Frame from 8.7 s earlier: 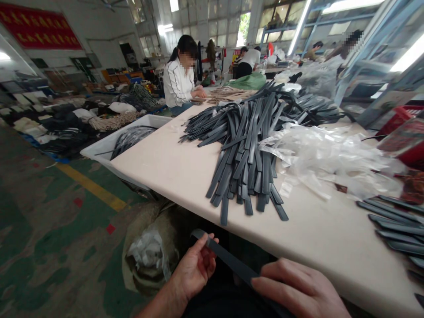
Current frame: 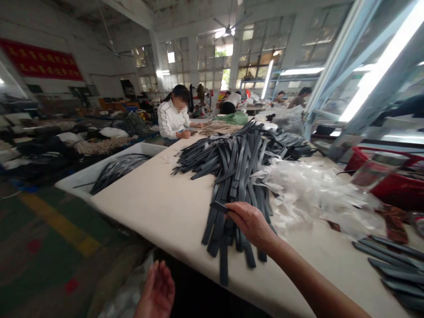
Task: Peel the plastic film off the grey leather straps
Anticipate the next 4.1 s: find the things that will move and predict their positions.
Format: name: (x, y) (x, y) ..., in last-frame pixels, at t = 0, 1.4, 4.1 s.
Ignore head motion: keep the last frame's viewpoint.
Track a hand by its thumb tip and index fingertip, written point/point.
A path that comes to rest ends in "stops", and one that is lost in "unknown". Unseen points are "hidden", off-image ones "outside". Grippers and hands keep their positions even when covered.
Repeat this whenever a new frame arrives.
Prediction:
grey leather strap: (237, 215) (245, 252) outside
clear plastic film sleeve: (144, 269) (169, 270) (191, 288)
left hand: (158, 271)/(158, 266) (171, 274)/(175, 267) (202, 297)/(206, 296)
right hand: (227, 213)/(220, 210) (199, 290)/(191, 282) unknown

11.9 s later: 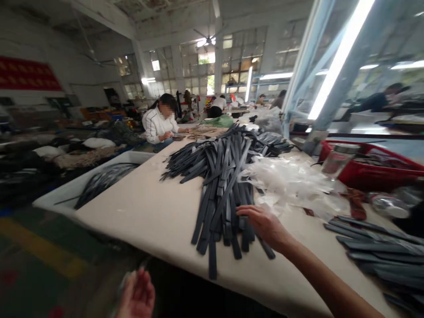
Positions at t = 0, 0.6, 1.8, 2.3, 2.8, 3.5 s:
grey leather strap: (241, 196) (235, 239) (245, 234) (218, 286) (217, 295) outside
clear plastic film sleeve: hidden (151, 276) (166, 268) (167, 272) (169, 276) (178, 282)
right hand: (247, 217)/(237, 217) (190, 281)/(178, 266) (205, 274)/(191, 262) (211, 279)/(197, 263) (223, 289)/(205, 274) outside

